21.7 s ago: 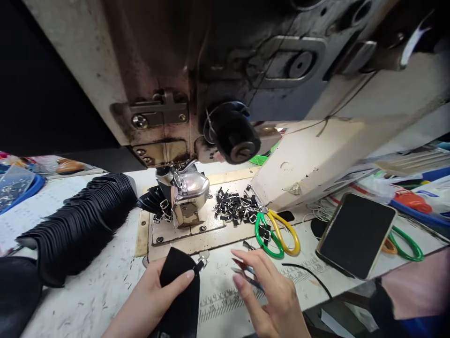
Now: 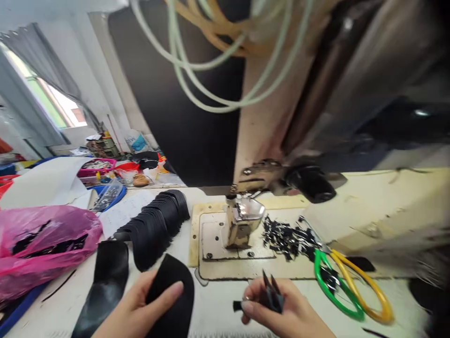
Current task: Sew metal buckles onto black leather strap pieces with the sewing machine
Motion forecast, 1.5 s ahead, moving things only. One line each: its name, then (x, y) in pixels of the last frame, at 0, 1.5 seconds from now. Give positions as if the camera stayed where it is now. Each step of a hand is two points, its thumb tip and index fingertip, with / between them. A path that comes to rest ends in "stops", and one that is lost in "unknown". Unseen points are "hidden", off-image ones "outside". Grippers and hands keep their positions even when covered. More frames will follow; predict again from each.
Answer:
black leather piece: (171, 296) (232, 292)
left hand: (174, 279)/(174, 281) (254, 292)/(249, 298)

